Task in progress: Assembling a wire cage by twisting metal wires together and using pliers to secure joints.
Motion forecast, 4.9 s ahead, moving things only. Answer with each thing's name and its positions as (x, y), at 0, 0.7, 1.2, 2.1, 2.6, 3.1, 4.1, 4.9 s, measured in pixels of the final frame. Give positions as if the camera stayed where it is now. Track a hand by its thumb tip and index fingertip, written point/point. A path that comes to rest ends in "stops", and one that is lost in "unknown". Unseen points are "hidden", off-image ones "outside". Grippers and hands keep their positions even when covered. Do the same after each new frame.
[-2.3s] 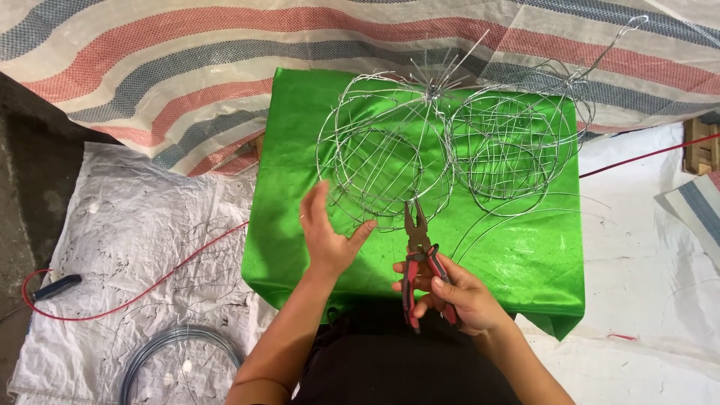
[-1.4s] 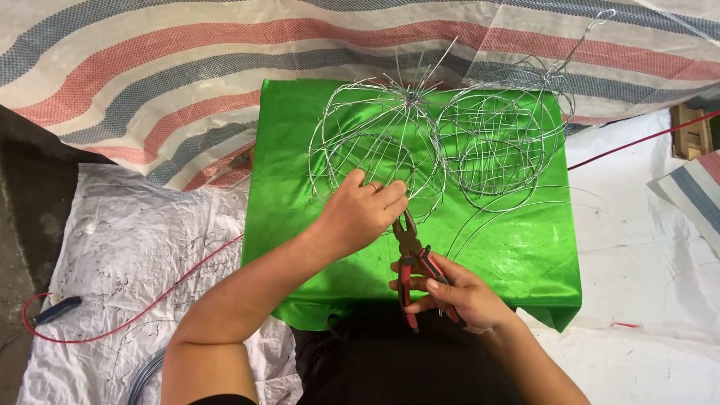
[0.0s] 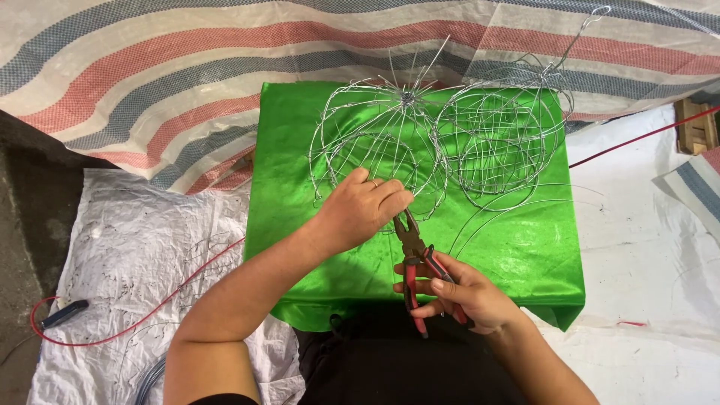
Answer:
red-handled pliers: (417, 259) (427, 261) (424, 267) (453, 263) (440, 258) (431, 255) (431, 254) (439, 249)
wire cage with splayed wire ends on top: (379, 152) (375, 151) (375, 151) (377, 119) (334, 121) (327, 131) (335, 136) (351, 151)
left hand: (391, 190)/(401, 198) (388, 195)/(393, 215) (390, 199)/(409, 201) (327, 127)/(328, 128) (302, 128)/(303, 114) (331, 163)/(290, 100) (361, 196)/(346, 133) (404, 236)/(392, 182)
right hand: (432, 285)/(409, 256) (442, 273)/(421, 273) (441, 287)/(413, 263) (465, 293)/(444, 259) (451, 286)/(434, 252) (442, 282)/(424, 250) (439, 280)/(425, 245) (443, 270)/(433, 241)

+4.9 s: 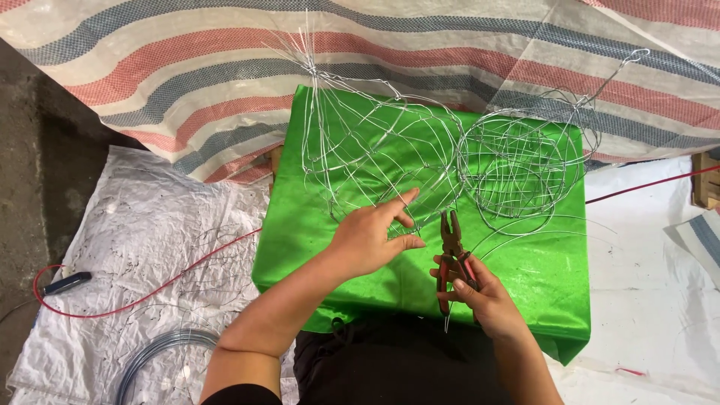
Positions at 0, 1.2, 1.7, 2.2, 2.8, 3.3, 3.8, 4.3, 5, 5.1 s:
red-handled pliers: (454, 260) (490, 253) (457, 249) (435, 241) (417, 237) (414, 242) stops
wire cage with splayed wire ends on top: (380, 155) (386, 156) (365, 139) (360, 139) (356, 146) (357, 154) (359, 145) (358, 153) (356, 161) (357, 161)
left hand: (423, 242)/(416, 189) (392, 212)/(398, 201) (348, 168)/(346, 153) (335, 165)/(337, 155) (336, 184)/(339, 173) (354, 204)/(352, 192) (386, 250)/(384, 236) (386, 262)/(386, 250) (381, 273)/(382, 264) (380, 272)/(381, 264)
right hand: (454, 282)/(447, 253) (484, 275)/(482, 249) (461, 275)/(458, 240) (443, 268)/(436, 234) (422, 264)/(412, 231) (430, 215)/(427, 201) (449, 209)/(449, 205) (453, 217)/(449, 212) (459, 229)/(463, 220) (460, 231)/(464, 223)

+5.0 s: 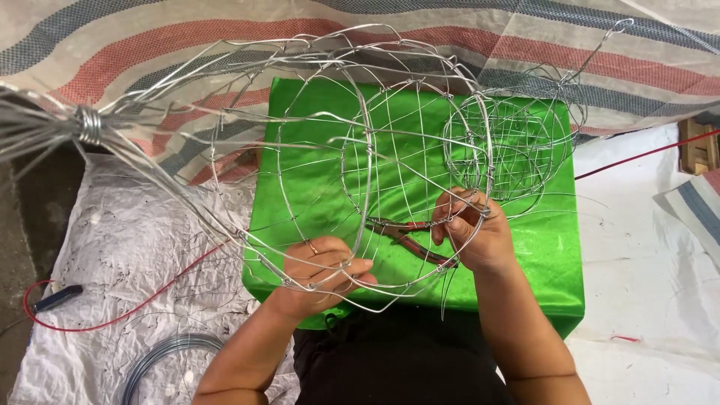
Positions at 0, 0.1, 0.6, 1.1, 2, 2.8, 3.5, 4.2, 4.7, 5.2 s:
red-handled pliers: (406, 235) (406, 235) (406, 235) (406, 235) (406, 235) (406, 235) (404, 233) (387, 216) (383, 213) (390, 211)
wire cage with splayed wire ends on top: (338, 158) (338, 158) (344, 148) (347, 171) (352, 156) (353, 157) (340, 151) stops
left hand: (371, 274)/(372, 264) (370, 273)/(371, 264) (348, 250)/(344, 232) (318, 208)/(322, 189) (365, 181)/(373, 156) (373, 178)/(380, 155) (346, 161)/(345, 135) (360, 161)/(362, 139) (364, 161)/(366, 139) (360, 166)/(369, 158)
right hand: (449, 220)/(453, 211) (450, 222)/(454, 214) (448, 206)/(460, 196) (412, 207)/(407, 206) (420, 191)/(421, 187) (405, 181)/(409, 182) (407, 254)/(416, 224) (377, 234)/(373, 214) (372, 228)/(370, 205) (383, 220)/(378, 216)

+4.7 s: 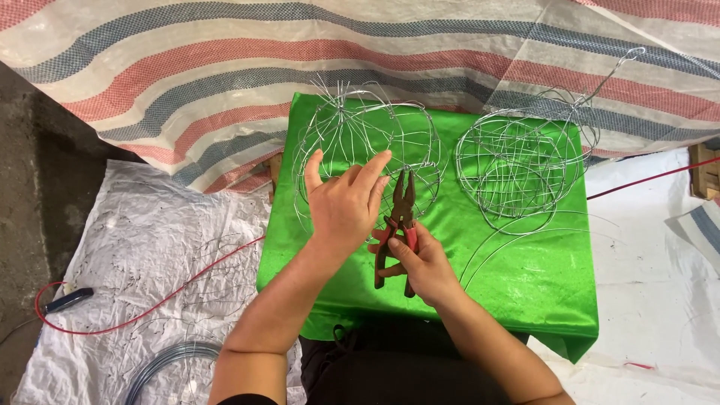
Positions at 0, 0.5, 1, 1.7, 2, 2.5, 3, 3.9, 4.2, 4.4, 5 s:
red-handled pliers: (399, 225) (406, 224) (435, 222) (451, 232) (486, 246) (469, 238) (458, 256) (417, 268) (415, 269) (417, 268) (441, 255)
wire cage with splayed wire ends on top: (366, 162) (366, 164) (367, 168) (369, 178) (371, 185) stops
left hand: (384, 174)/(387, 154) (381, 179)/(389, 172) (369, 186)/(391, 180) (390, 197)/(404, 176) (400, 213)/(418, 200) (406, 210)/(422, 189) (402, 203)/(395, 207) (397, 199)/(408, 203) (401, 202)/(411, 204) (402, 201)/(413, 202) (406, 222)/(412, 203)
right hand: (388, 240)/(387, 217) (399, 232)/(394, 228) (429, 243)/(431, 227) (454, 253)/(447, 242) (490, 266)/(490, 279) (482, 258)/(477, 236) (463, 274)/(448, 259) (413, 289)/(403, 272) (412, 287)/(403, 273) (414, 281)/(409, 275) (440, 273)/(442, 255)

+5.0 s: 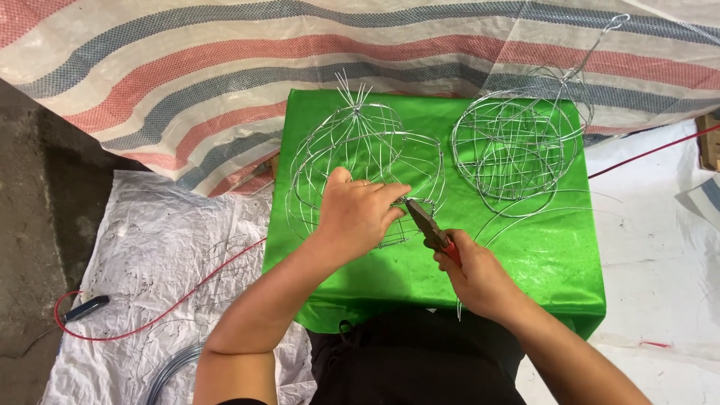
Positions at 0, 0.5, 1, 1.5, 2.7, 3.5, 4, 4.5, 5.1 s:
red-handled pliers: (438, 242) (464, 230) (443, 245) (447, 240) (443, 262) (419, 247) (421, 253) stops
wire cage with splayed wire ends on top: (364, 177) (359, 175) (360, 172) (358, 173) stops
left hand: (399, 211)/(404, 191) (395, 196)/(390, 193) (397, 196)/(390, 196) (394, 198)/(387, 195) (386, 191)/(390, 185) (376, 182)/(376, 170) (386, 187)/(386, 174) (391, 195)/(395, 180) (383, 186)/(383, 174)
right hand: (438, 259)/(439, 242) (468, 252)/(469, 229) (444, 267)/(427, 244) (453, 260)/(433, 237) (453, 280)/(431, 257) (430, 266)/(414, 241) (399, 198)/(395, 195) (402, 197)/(402, 198) (408, 202)/(409, 193)

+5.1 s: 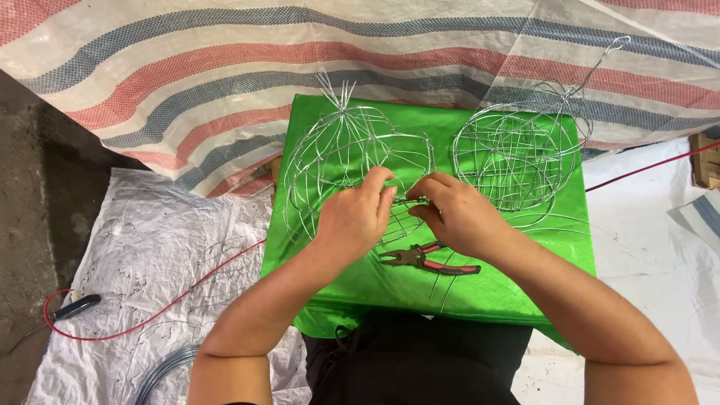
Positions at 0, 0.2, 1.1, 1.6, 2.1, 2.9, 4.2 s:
wire cage with splayed wire ends on top: (359, 178) (357, 178) (351, 185) (354, 186) (354, 182) (356, 183) (349, 195)
left hand: (390, 191)/(390, 179) (387, 187)/(388, 170) (381, 212)/(369, 218) (375, 213)/(373, 218) (379, 211)/(367, 215) (381, 185)/(404, 172) (377, 198)/(373, 210)
right hand: (413, 208)/(414, 199) (410, 202)/(412, 201) (399, 217)/(398, 216) (399, 215)/(398, 219) (394, 206)/(395, 207) (395, 200)/(396, 204) (383, 214)/(396, 211)

